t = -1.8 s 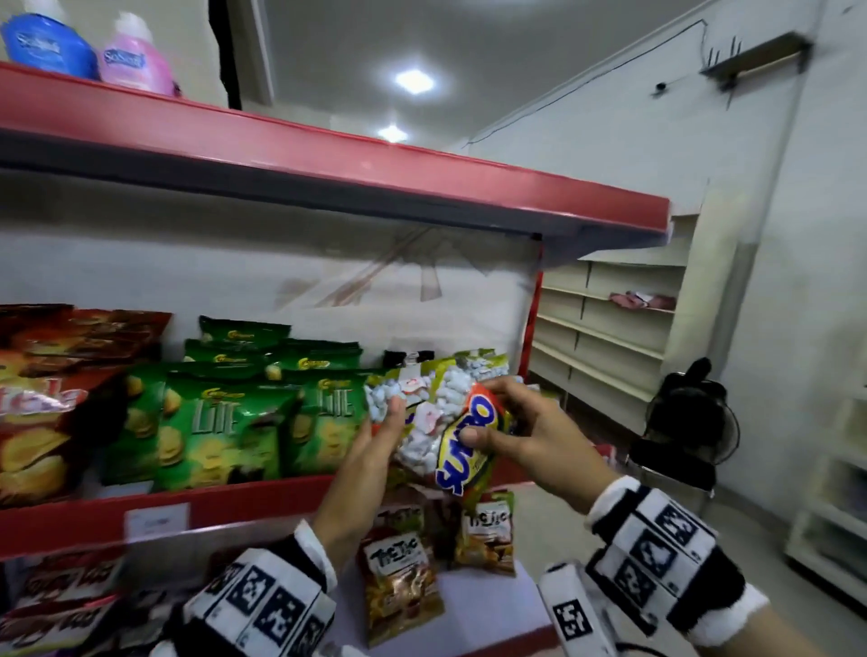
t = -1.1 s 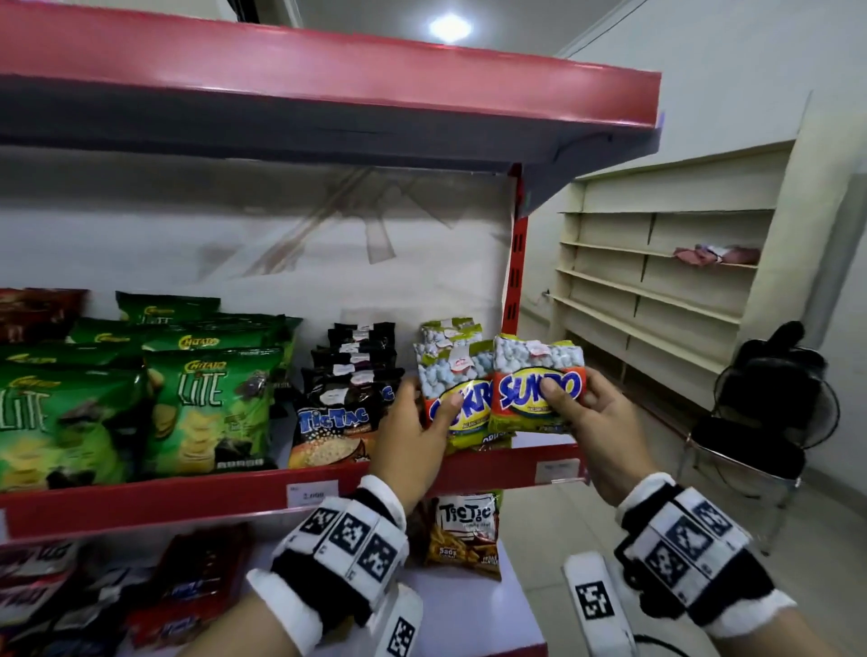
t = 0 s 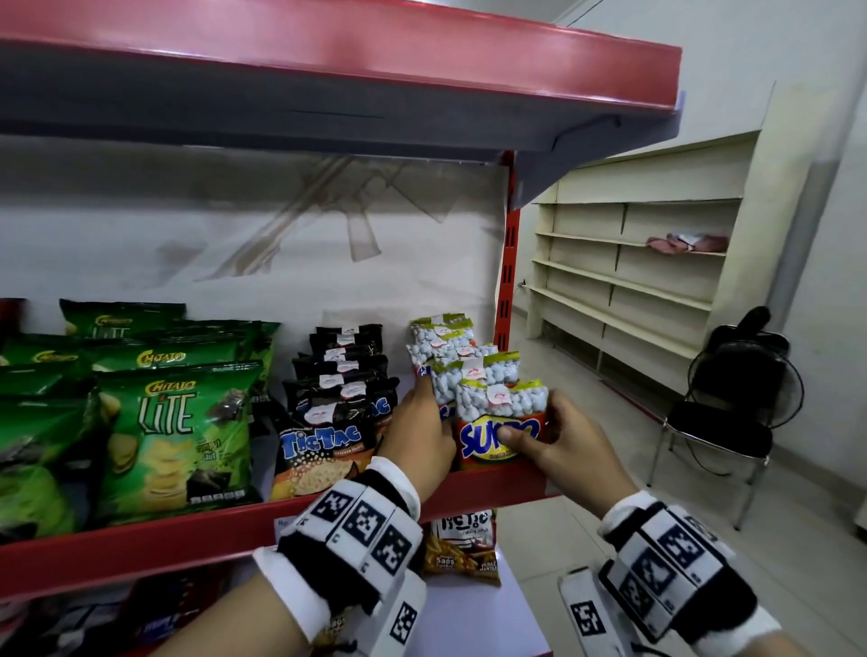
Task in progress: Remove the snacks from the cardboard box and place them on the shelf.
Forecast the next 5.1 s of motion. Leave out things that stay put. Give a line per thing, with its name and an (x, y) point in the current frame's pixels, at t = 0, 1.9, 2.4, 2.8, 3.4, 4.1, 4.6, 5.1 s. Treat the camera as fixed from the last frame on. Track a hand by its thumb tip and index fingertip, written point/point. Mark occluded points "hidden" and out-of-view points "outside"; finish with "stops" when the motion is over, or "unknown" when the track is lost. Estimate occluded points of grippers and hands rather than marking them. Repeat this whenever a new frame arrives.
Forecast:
Sukro peanut packet: (467, 379) (452, 399) (452, 399) (452, 399) (452, 399) (447, 392) (456, 384) (481, 381)
Sukro peanut packet: (450, 355) (458, 360) (464, 353) (462, 347) (473, 346) (477, 340) (485, 337) (500, 345)
right hand: (498, 430)/(519, 405) (472, 350)/(472, 337) (483, 358)/(493, 362) (479, 349)/(494, 359) (500, 358)/(499, 352) (500, 378)/(491, 371) (508, 366)/(502, 356) (525, 372)/(527, 372)

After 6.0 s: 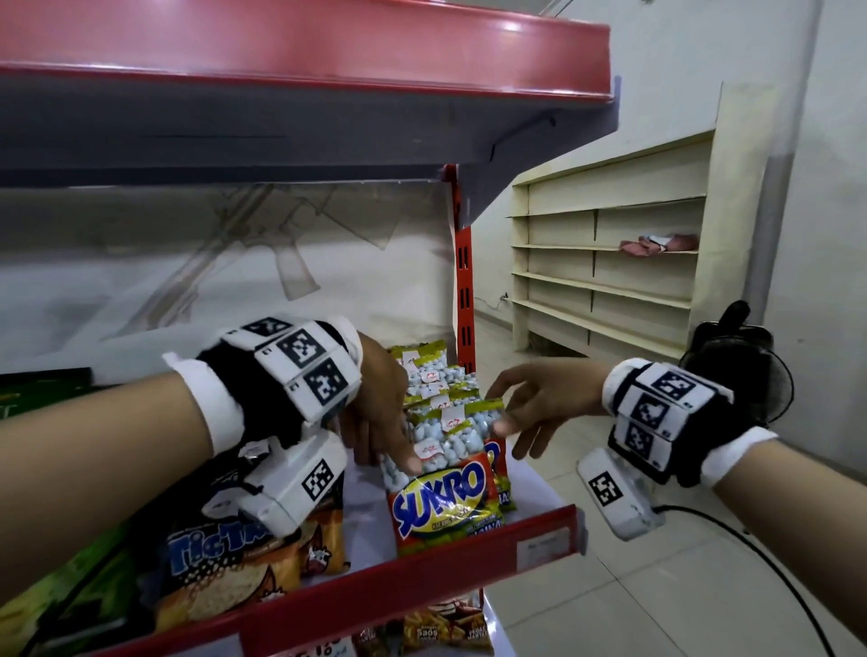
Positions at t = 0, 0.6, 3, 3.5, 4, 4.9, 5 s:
Sukro peanut packet: (440, 488) (478, 480) (458, 494) stops
Sukro peanut packet: (477, 431) (477, 418) (391, 446) stops
left hand: (422, 469)/(387, 461) (463, 462)/(434, 442) unknown
right hand: (490, 436)/(486, 418) (498, 406)/(500, 420) (324, 334)/(344, 359) (304, 317)/(335, 361) (311, 377)/(327, 411) (317, 377)/(329, 411) (313, 370)/(335, 400)

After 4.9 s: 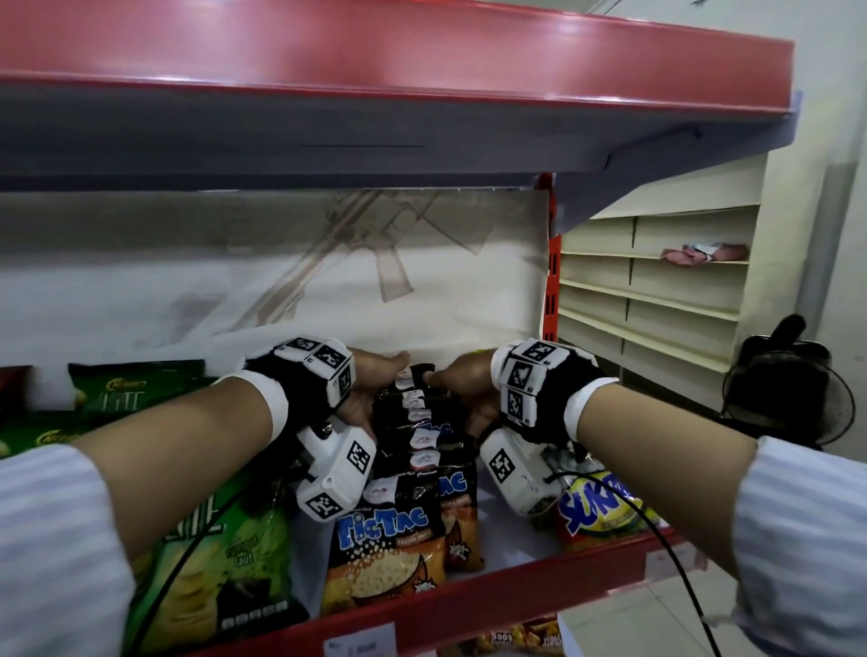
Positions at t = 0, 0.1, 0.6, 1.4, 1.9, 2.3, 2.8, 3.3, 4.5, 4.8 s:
green Chitato Lite chip bag: outside outside outside outside outside outside outside outside (1, 596) (1, 596)
black TicTac snack packet: (385, 542) (385, 542) (385, 533) (449, 516) (450, 524) (442, 522) stops
black TicTac snack packet: (457, 499) (457, 499) (456, 502) (445, 443) (457, 447) (429, 455) (429, 455) hidden hidden hidden
green Chitato Lite chip bag: (217, 562) (217, 562) (217, 562) (217, 562) (217, 562) (217, 562) (217, 562) (189, 550) (243, 530) (243, 530)
green Chitato Lite chip bag: hidden hidden hidden hidden hidden hidden (233, 392) (233, 392) (248, 401) (255, 387)
left hand: (412, 358)/(420, 414) (414, 353)/(417, 411) (377, 503)/(366, 487) (435, 485)/(408, 441) (455, 446)/(417, 449) (389, 335)/(347, 366) (86, 440)/(79, 407) outside (194, 405)/(211, 390) (218, 405)/(221, 382)
right hand: (421, 378)/(432, 411) (419, 370)/(435, 401) (446, 478)/(447, 448) (455, 409)/(459, 413) (471, 422)/(471, 416) (507, 369)/(487, 376) (293, 410)/(291, 386) (194, 517)/(225, 448) (277, 376)/(289, 375) (304, 365)/(304, 360)

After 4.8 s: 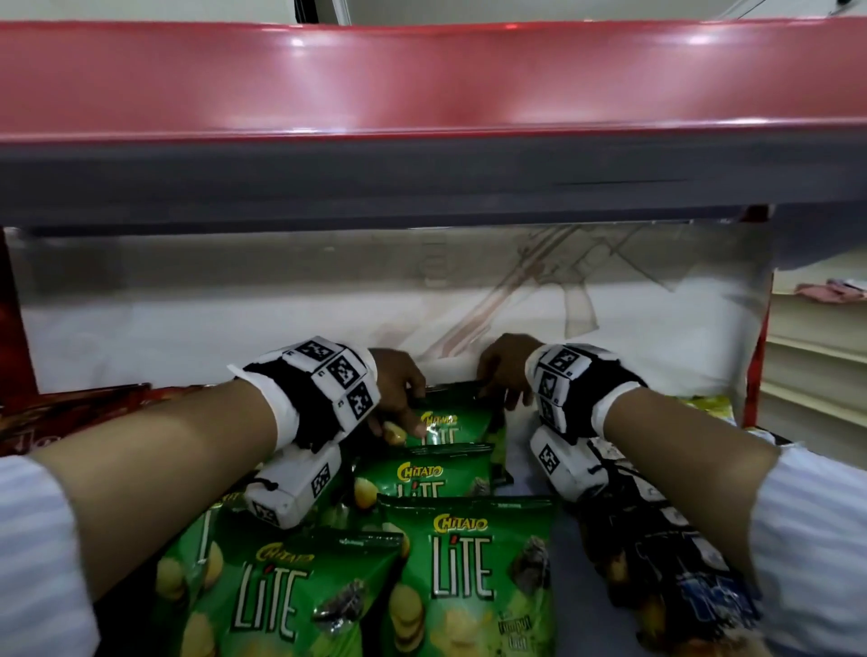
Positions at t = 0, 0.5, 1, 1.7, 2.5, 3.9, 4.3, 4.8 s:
green Chitato Lite chip bag: (287, 596) (287, 596) (287, 596) (287, 596) (344, 603) (277, 591) (309, 538) (324, 535)
green Chitato Lite chip bag: (470, 576) (470, 576) (471, 604) (499, 514) (499, 591) stops
green Chitato Lite chip bag: (424, 477) (424, 477) (477, 468) (511, 424) hidden (440, 503) stops
green Chitato Lite chip bag: (447, 420) (474, 422) (477, 402) stops
green Chitato Lite chip bag: (334, 410) (334, 410) (334, 410) (334, 410) (334, 410) (319, 418) (365, 411) (369, 411)
left hand: (423, 437)/(418, 413) (446, 414)/(425, 396) (439, 526)/(442, 504) (488, 486)/(475, 442) (262, 504)/(270, 466) (262, 530)/(281, 480) (293, 497)/(309, 444) (311, 485)/(325, 439)
right hand: (487, 400)/(482, 395) (494, 358)/(501, 362) (487, 456)/(480, 427) (510, 413)/(510, 409) (385, 585)/(373, 493) (336, 436)/(357, 424) (357, 408)/(352, 396) (349, 395)/(357, 381)

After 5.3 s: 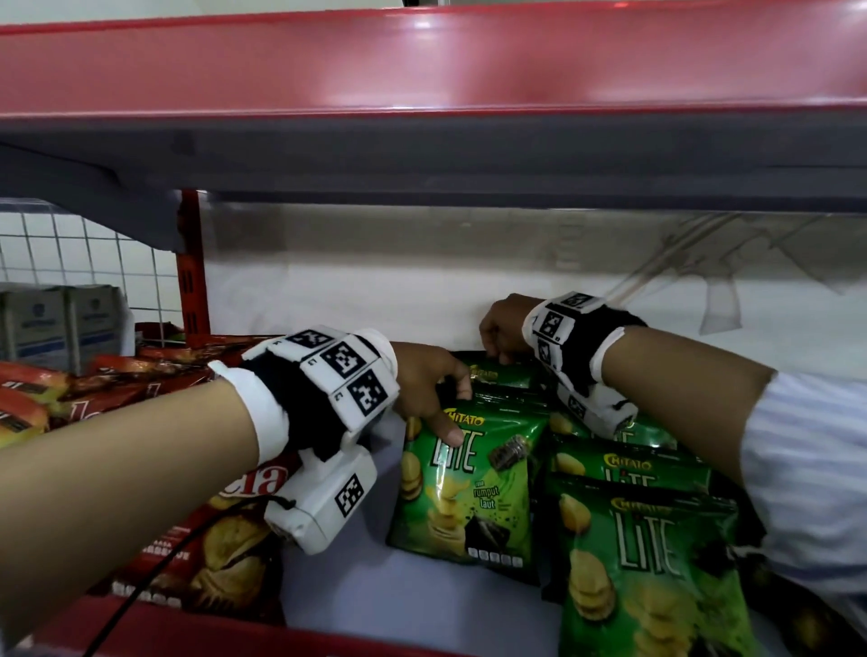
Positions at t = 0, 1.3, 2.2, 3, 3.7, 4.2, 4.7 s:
green Chitato Lite chip bag: (467, 485) (469, 495) (477, 502) stops
red Qtela chip bag: hidden hidden hidden (153, 470) (179, 455) (211, 468) (208, 466)
left hand: (467, 437)/(469, 400) (470, 466)/(449, 411) (201, 374)/(208, 377) (73, 344)/(92, 344) (197, 418)/(238, 396) (266, 387)/(275, 381) (245, 406)/(266, 395)
right hand: (510, 354)/(496, 356) (640, 547)/(584, 453) (491, 465)/(488, 464) (283, 360)/(296, 359) (298, 404)/(307, 384) (329, 350)/(314, 358) (346, 365)/(346, 351)

